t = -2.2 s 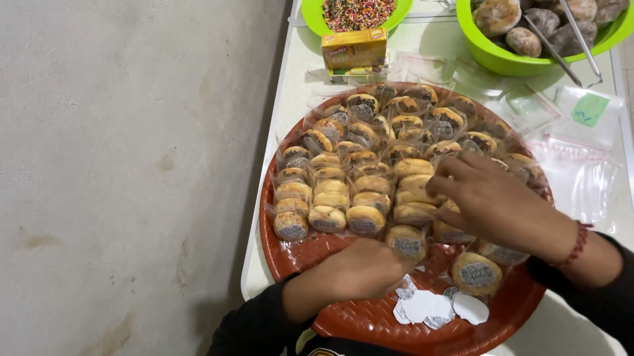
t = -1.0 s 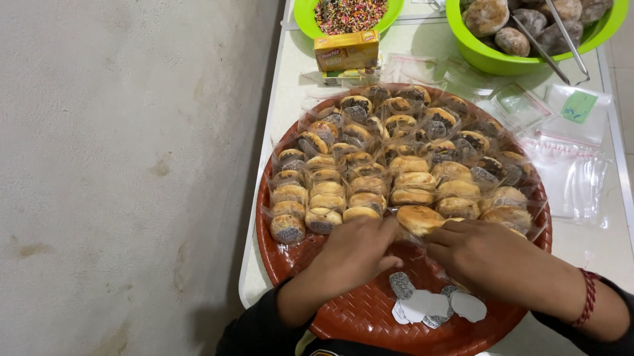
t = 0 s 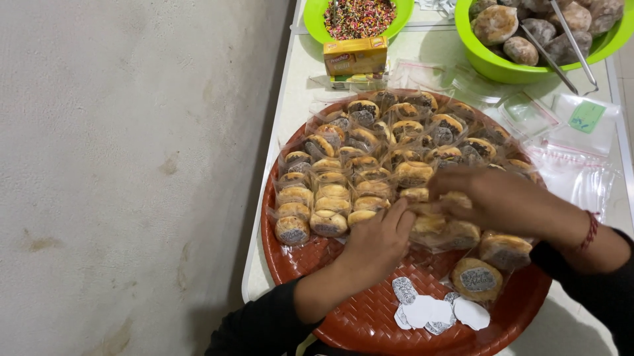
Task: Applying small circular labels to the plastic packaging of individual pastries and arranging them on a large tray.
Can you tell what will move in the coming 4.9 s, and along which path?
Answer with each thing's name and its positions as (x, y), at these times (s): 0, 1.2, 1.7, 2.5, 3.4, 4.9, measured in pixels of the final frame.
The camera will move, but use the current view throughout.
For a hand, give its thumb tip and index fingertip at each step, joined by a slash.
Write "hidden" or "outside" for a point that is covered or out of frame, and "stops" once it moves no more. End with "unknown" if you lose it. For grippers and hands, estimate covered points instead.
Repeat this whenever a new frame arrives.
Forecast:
left hand: (396, 229)/(405, 217) (405, 247)/(414, 199) (407, 245)/(415, 197) (405, 246)/(416, 203) (411, 247)/(413, 202) (408, 247)/(413, 198)
right hand: (439, 211)/(430, 204) (429, 168)/(423, 166) (414, 123)/(413, 111) (421, 139)/(419, 134) (379, 138)/(369, 137) (413, 100)/(415, 99)

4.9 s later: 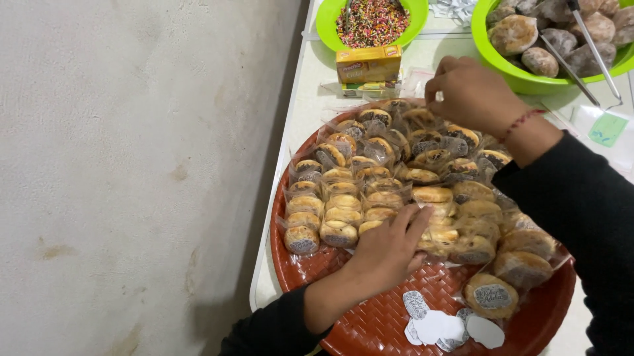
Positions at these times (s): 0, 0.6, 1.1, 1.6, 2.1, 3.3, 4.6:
wrapped plain golden pastry: (438, 242) (432, 255) stops
wrapped chocolate-topped doughnut: hidden (509, 140) (436, 284) (392, 285) (390, 288) (399, 260) (402, 255)
small round printed label: (415, 304) (415, 304) (415, 304) hidden hidden (444, 256) (450, 236)
left hand: (422, 259)/(427, 208) (426, 265)/(432, 199) (434, 301)/(441, 273) (385, 297)/(404, 277) (384, 301)/(403, 277) (401, 270)/(421, 240) (402, 272)/(416, 224)
right hand: (429, 108)/(430, 107) (559, 116)/(574, 111) (473, 281)/(470, 263) (434, 340)/(411, 310) (430, 320)/(416, 307) (464, 250)/(452, 248) (459, 241)/(458, 234)

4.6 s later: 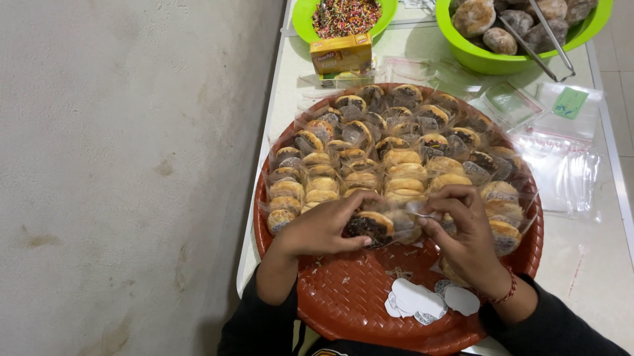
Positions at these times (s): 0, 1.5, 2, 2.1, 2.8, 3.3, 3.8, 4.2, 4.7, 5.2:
wrapped chocolate-topped doughnut: (369, 228) (376, 237) (377, 241) (377, 241) (378, 241) (377, 239) (377, 240) (380, 234) (434, 210) (430, 73)
small round printed label: (416, 210) (402, 223) (398, 229) (395, 231) (388, 239) (386, 239) (385, 243) (385, 239) (438, 223) (433, 81)
left hand: (370, 245)/(382, 199) (378, 256)/(389, 196) (378, 257)/(392, 196) (375, 259)/(391, 202) (379, 260)/(393, 198) (379, 257)/(389, 197) (380, 256)/(393, 195) (381, 248)/(393, 190) (376, 200)/(384, 152) (407, 171)/(411, 98)
right hand: (424, 214)/(423, 207) (419, 224)/(416, 213) (414, 230)/(411, 222) (415, 231)/(410, 223) (430, 220)/(401, 222) (426, 223)/(400, 236) (421, 231)/(398, 238) (416, 247)/(408, 213) (449, 228)/(444, 197) (440, 88)/(446, 69)

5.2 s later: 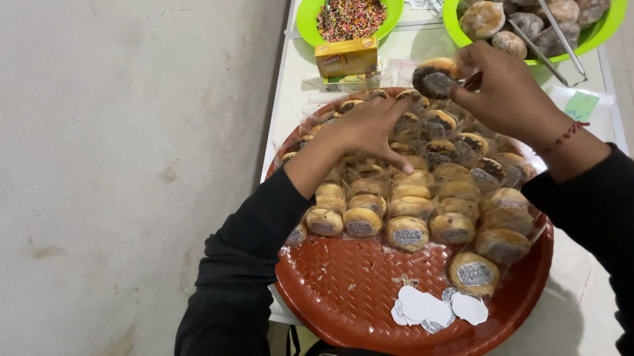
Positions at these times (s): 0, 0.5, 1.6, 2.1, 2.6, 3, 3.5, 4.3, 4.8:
wrapped chocolate-topped doughnut: (436, 78) (413, 87) hidden (413, 99) stops
wrapped chocolate-topped doughnut: (377, 96) (377, 96) (377, 96) (378, 70) (406, 225) (389, 224) (391, 234) (378, 202) (380, 206)
small round printed label: (439, 85) (414, 93) hidden hidden hidden hidden hidden hidden hidden
small round printed label: hidden hidden hidden hidden hidden hidden hidden (422, 248) (429, 227)
left hand: (411, 176)/(416, 101) (402, 191)/(414, 131) (397, 192)/(405, 140) (399, 249)/(417, 203) (390, 242)/(396, 206) (378, 242)/(388, 206) (382, 244)/(396, 216) (368, 220)/(368, 187) (367, 220)/(369, 188)
right hand: (446, 92)/(452, 72) (422, 93)/(426, 70) (398, 102)/(393, 99) (383, 63)/(390, 58) (427, 201)/(423, 182) (416, 302)/(408, 277) (413, 313)/(397, 283) (424, 244)/(410, 238) (432, 234)/(423, 223)

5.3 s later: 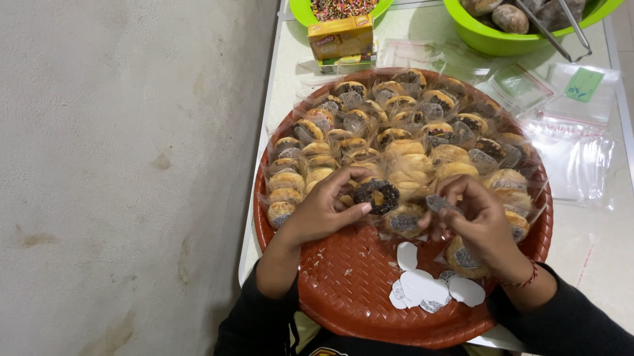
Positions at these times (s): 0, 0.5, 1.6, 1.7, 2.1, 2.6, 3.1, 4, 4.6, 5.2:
wrapped chocolate-topped doughnut: (376, 197) (381, 209) (383, 201) (383, 201) (382, 201) (385, 202) (386, 199) (399, 207) (387, 26) (372, 58)
small round printed label: (439, 205) (440, 192) (410, 201) (407, 200) (406, 201) (397, 200) (398, 198) (399, 214) (385, 31) (372, 63)
left hand: (368, 208)/(371, 174) (370, 213)/(363, 154) (371, 205)/(367, 151) (369, 206)/(364, 154) (368, 205)/(363, 154) (371, 209)/(366, 156) (370, 204)/(366, 155) (381, 221)/(379, 169) (385, 217)/(389, 179) (384, 225)/(391, 184)
right hand: (443, 217)/(446, 211) (454, 191)/(437, 173) (452, 191)/(426, 190) (449, 192)/(425, 187) (448, 197)/(425, 201) (443, 204)/(414, 204) (439, 202)/(415, 196) (420, 224)/(415, 192) (399, 30)/(394, 18) (383, 49)/(383, 44)

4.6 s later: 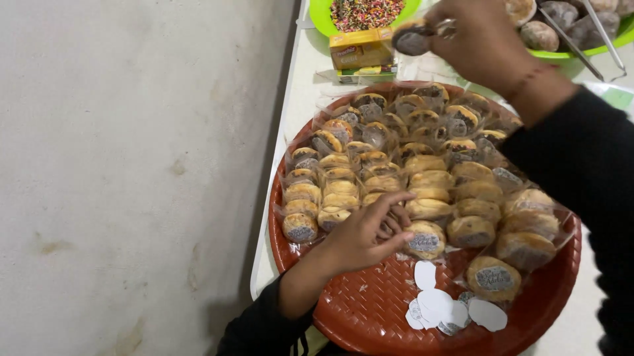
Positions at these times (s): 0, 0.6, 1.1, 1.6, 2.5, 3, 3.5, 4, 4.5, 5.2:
wrapped chocolate-topped doughnut: (413, 39) (394, 69) (405, 75) (398, 82) (395, 86) (394, 97) stops
small round printed label: (412, 44) (394, 74) (403, 78) (397, 87) (396, 88) hidden hidden hidden hidden hidden
pile of white round labels: (449, 312) (449, 312) (449, 312) (449, 312) (449, 312) (449, 312) (442, 310) (432, 313) (428, 302) (423, 300)
left hand: (409, 235)/(414, 196) (409, 244)/(416, 201) (409, 247)/(416, 204) (409, 247)/(417, 207) (432, 143)/(416, 102) (441, 225)/(446, 181) (419, 319)/(446, 281) (405, 327)/(439, 276) (418, 311)/(437, 260) (415, 308)/(428, 252)
right hand: (426, 43)/(422, 31) (406, 61)/(406, 55) (410, 63)/(428, 64) (398, 73)/(398, 72) (412, 70)/(407, 76) (446, 118)/(436, 87) (451, 330)/(453, 289) (443, 338)/(437, 285) (421, 324)/(417, 275) (415, 305)/(411, 269)

